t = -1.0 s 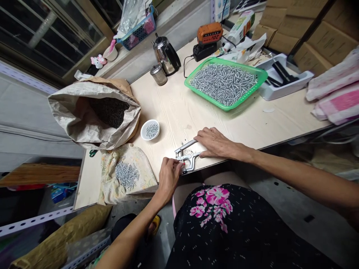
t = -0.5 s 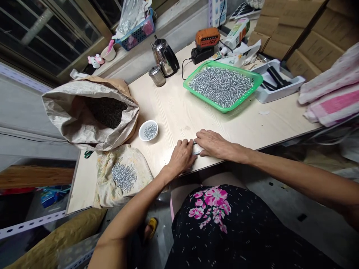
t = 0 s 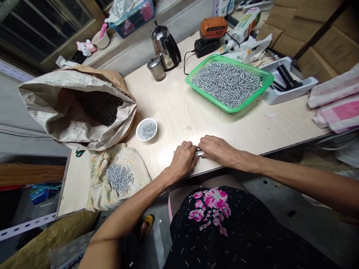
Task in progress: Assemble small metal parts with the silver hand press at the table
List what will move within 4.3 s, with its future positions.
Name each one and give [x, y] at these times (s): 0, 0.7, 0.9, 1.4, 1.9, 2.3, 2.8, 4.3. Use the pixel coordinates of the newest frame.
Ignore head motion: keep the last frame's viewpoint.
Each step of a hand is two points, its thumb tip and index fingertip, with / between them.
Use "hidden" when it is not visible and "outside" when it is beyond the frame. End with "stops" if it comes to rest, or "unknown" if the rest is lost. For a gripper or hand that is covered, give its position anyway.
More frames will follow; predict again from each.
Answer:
silver hand press: [199, 152] [184, 159] [185, 159] [180, 157] [188, 156] stops
left hand: [197, 156]/[196, 152] [170, 154]/[170, 151] [173, 165]/[170, 168] [175, 163]/[169, 171] [120, 136]/[124, 138] [126, 168]/[127, 170] [133, 167]/[135, 168] [180, 160]/[178, 165]
right hand: [202, 152]/[202, 152] [198, 166]/[197, 158] [195, 165]/[195, 162] [192, 156]/[193, 158] [199, 158]/[199, 159] [199, 159]/[199, 159] [198, 158]/[198, 158] [197, 153]/[199, 155]

